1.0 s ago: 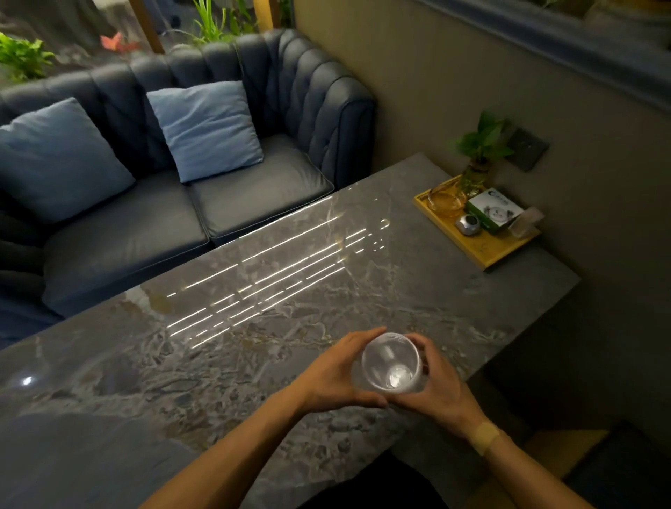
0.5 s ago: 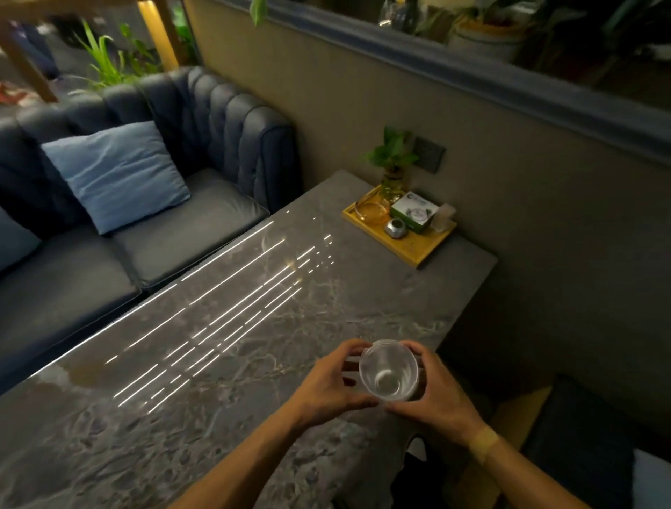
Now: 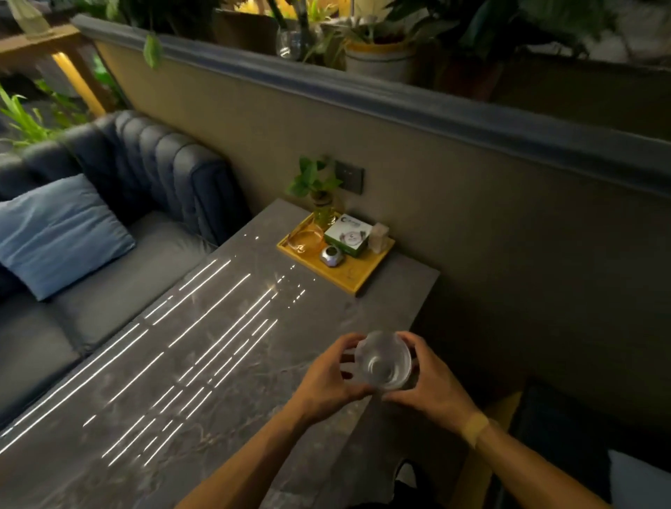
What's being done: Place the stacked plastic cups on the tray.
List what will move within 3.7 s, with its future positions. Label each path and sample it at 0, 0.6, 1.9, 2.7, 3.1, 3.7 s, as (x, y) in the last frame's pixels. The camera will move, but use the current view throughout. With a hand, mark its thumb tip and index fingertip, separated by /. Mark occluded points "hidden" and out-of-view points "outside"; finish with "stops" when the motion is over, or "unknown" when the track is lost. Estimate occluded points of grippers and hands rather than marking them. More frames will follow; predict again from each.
stacked clear plastic cups: (383, 361) (426, 307) (395, 284) (396, 269) (398, 251) (402, 234)
left hand: (383, 390)/(370, 337) (430, 326)/(414, 286) (387, 333)/(383, 293) (387, 318)/(387, 279) (391, 298)/(391, 260) (390, 280)/(394, 240)
right hand: (379, 397)/(389, 336) (425, 330)/(430, 288) (400, 345)/(404, 298) (402, 326)/(405, 287) (402, 304)/(405, 266) (405, 283)/(406, 244)

